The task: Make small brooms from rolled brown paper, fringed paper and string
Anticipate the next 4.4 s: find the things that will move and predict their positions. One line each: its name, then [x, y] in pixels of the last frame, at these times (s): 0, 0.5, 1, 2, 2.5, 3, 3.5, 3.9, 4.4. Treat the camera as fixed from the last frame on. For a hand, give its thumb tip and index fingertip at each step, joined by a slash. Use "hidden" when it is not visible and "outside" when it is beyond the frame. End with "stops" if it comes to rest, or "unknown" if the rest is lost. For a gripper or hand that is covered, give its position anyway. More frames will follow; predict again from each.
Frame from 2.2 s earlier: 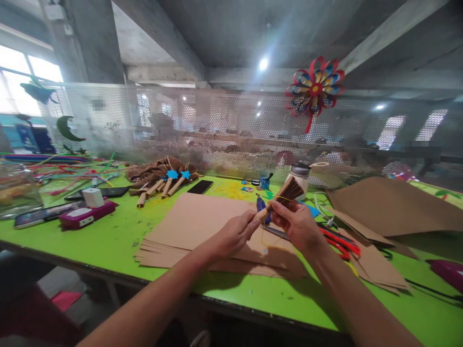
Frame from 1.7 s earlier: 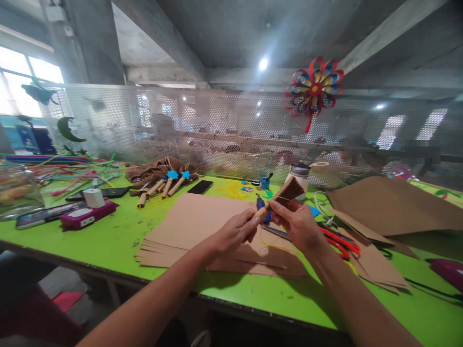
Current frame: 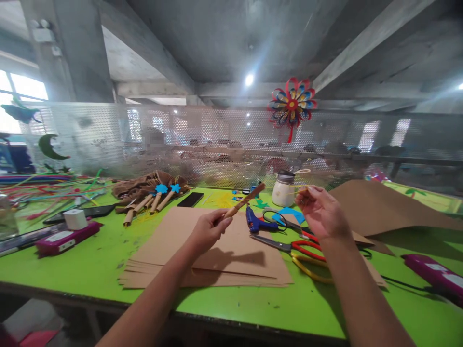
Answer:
small fringed brown paper broom with yellow string: [241, 204] [201, 196] [236, 201] [219, 199] [191, 194] [198, 193] [207, 194] [215, 199] [216, 199]
left hand: [231, 219]/[232, 216] [206, 204]/[208, 206] [229, 216]/[234, 212] [218, 209]/[224, 209] [194, 191]/[195, 193] [201, 188]/[203, 191] [212, 190]/[214, 194] [195, 178]/[199, 183] [203, 175]/[202, 163]
right hand: [309, 189]/[312, 189] [310, 201]/[303, 199] [274, 202]/[271, 190] [224, 214]/[225, 229] [206, 239]/[210, 255] [217, 236]/[217, 237] [201, 227]/[202, 242] [214, 226]/[207, 238] [213, 229]/[207, 241]

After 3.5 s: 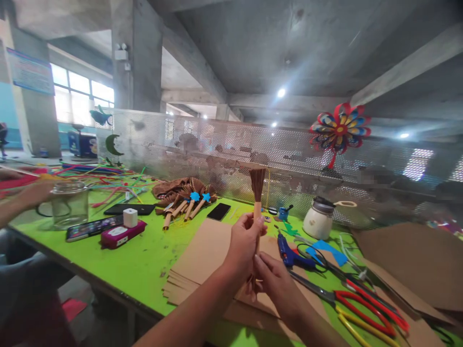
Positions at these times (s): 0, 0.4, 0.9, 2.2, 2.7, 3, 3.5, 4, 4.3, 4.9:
small fringed brown paper broom with yellow string: [258, 220] [264, 225] [263, 225] [268, 225] [284, 231] [281, 231] [292, 233] [255, 246] [247, 254] [238, 267]
left hand: [265, 217]/[263, 220] [247, 201]/[247, 205] [252, 197]/[249, 183] [270, 250]/[270, 255] [279, 258]/[278, 265] [277, 264]/[276, 261] [274, 294]/[277, 289] [275, 278]/[274, 284] [275, 292]/[272, 301] [268, 296]/[263, 302]
right hand: [253, 256]/[250, 270] [265, 257]/[254, 266] [262, 259]/[252, 268] [262, 258]/[249, 265] [283, 237]/[272, 239] [270, 247]/[263, 255] [287, 243]/[286, 254] [279, 298]/[294, 314] [285, 311]/[306, 332] [281, 315]/[293, 328]

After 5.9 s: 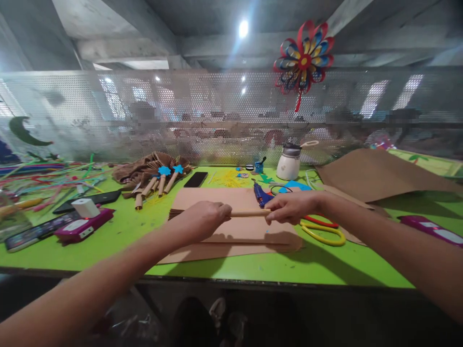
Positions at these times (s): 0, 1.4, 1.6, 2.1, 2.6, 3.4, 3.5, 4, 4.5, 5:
small fringed brown paper broom with yellow string: [226, 213] [214, 217] [213, 217] [214, 217] [213, 217] [212, 205] [214, 209] [218, 225] [218, 226] [220, 232]
small rectangular piece of brown paper: [349, 231] [349, 231] [349, 231] [357, 215] [381, 204] [233, 237] [235, 237] [236, 242] stops
left hand: [227, 217]/[225, 221] [226, 218]/[220, 222] [226, 216]/[220, 222] [224, 217]/[219, 222] [226, 217]/[220, 221] [220, 206]/[214, 212] [223, 208]/[217, 216] [228, 225]/[223, 233] [226, 228]/[223, 234] [227, 231]/[224, 235]
right hand: [269, 221]/[272, 227] [386, 228]/[396, 237] [359, 229]/[376, 237] [367, 222]/[382, 238] [403, 203]/[414, 216] [243, 240]/[240, 238] [241, 239]/[239, 236] [248, 222]/[243, 211] [249, 227]/[252, 233] [250, 231]/[253, 238]

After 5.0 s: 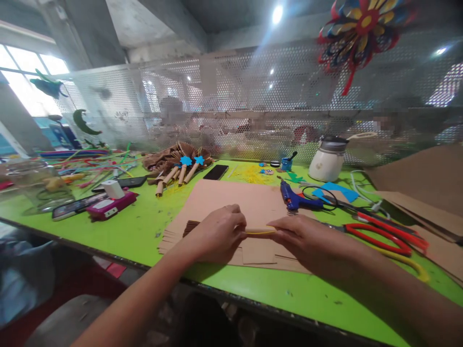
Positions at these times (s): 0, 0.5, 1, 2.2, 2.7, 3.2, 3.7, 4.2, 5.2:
small fringed brown paper broom with yellow string: [237, 231] [235, 232] [232, 233] [228, 233] [228, 234] [226, 241] stops
small rectangular piece of brown paper: [259, 250] [260, 248] [253, 249] [251, 235] [252, 237] [255, 242] stops
left hand: [247, 232]/[242, 236] [243, 233]/[240, 235] [245, 234]/[242, 234] [237, 235]/[240, 241] [239, 237]/[245, 234] [247, 241]/[247, 240] [249, 244]/[246, 243] [250, 244]/[248, 244] [251, 242]/[250, 244]
right hand: [276, 237]/[278, 247] [285, 228]/[279, 223] [270, 261]/[275, 271] [260, 226]/[263, 234] [261, 227]/[263, 235] [260, 228]/[260, 235] [264, 243]/[265, 249] [260, 243]/[263, 247] [262, 238]/[265, 244]

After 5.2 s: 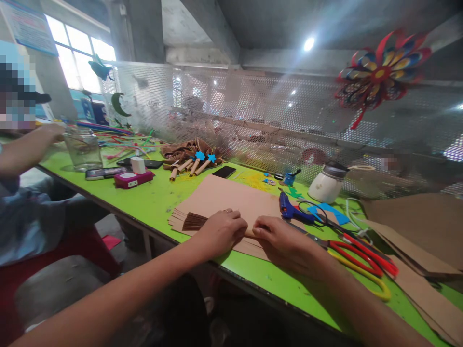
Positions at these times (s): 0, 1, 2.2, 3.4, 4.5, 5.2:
small fringed brown paper broom with yellow string: [224, 227] [224, 220] [227, 214] [227, 215] [234, 205] [251, 177]
small rectangular piece of brown paper: [250, 233] [249, 228] [251, 222] [251, 225] [252, 221] [265, 201]
left hand: [245, 231]/[244, 234] [248, 226]/[243, 226] [245, 220]/[241, 223] [247, 222]/[242, 224] [245, 217]/[247, 220] [271, 197]/[270, 196]
right hand: [255, 231]/[257, 237] [254, 228]/[252, 235] [261, 223]/[260, 230] [257, 227]/[259, 234] [257, 222]/[257, 229] [272, 212]/[264, 207]

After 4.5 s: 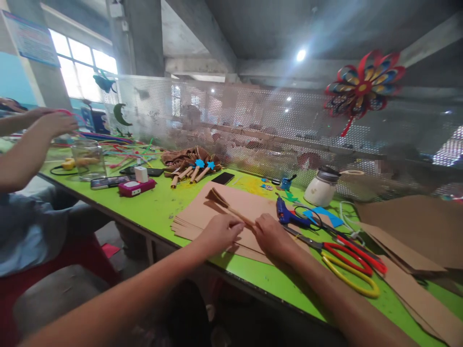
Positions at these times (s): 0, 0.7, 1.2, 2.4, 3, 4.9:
small fringed brown paper broom with yellow string: [233, 210] [248, 184] [251, 177] [253, 184] [255, 185] [255, 189]
small rectangular piece of brown paper: [250, 225] [262, 206] [267, 201] [264, 214] [265, 215] [250, 209]
left hand: [243, 221]/[245, 224] [267, 202]/[266, 201] [271, 199]/[272, 196] [263, 200]/[264, 200] [265, 201]/[265, 199] [260, 193]/[259, 195]
right hand: [255, 226]/[256, 233] [268, 216]/[261, 211] [273, 212]/[268, 202] [268, 213]/[266, 215] [267, 219]/[262, 213] unknown

